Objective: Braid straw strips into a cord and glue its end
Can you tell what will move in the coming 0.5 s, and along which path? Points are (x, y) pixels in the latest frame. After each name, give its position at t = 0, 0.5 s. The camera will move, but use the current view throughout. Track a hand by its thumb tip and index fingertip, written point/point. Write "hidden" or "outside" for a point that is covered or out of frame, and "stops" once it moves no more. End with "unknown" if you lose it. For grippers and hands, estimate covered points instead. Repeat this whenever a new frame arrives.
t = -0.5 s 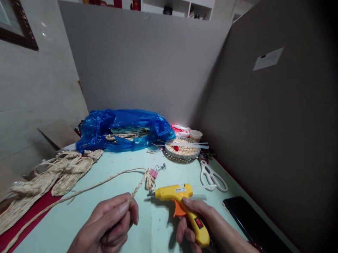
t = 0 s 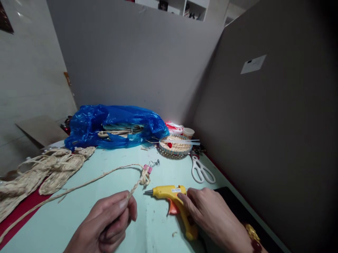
yellow hot glue gun: (175, 197) (179, 186)
braided straw cord: (130, 193) (142, 204)
left hand: (132, 195)/(135, 218) (141, 206)/(141, 238)
right hand: (179, 193)/(195, 214) (158, 193)/(149, 202)

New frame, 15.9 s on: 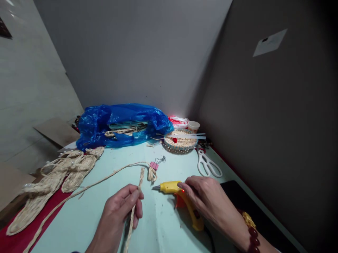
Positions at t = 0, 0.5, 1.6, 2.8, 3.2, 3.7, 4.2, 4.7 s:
braided straw cord: (136, 200) (160, 212) (165, 229) (156, 240) (156, 230) (161, 227) (164, 225) (166, 217)
left hand: (142, 188)/(143, 201) (163, 215)/(162, 230) (170, 230)/outside unknown
right hand: (180, 183)/(188, 199) (160, 205)/(162, 216) (176, 227)/(161, 210) (168, 243)/(155, 228) (168, 210)/(161, 198) (165, 208)/(167, 218) (170, 206)/(166, 200) (170, 208)/(169, 211)

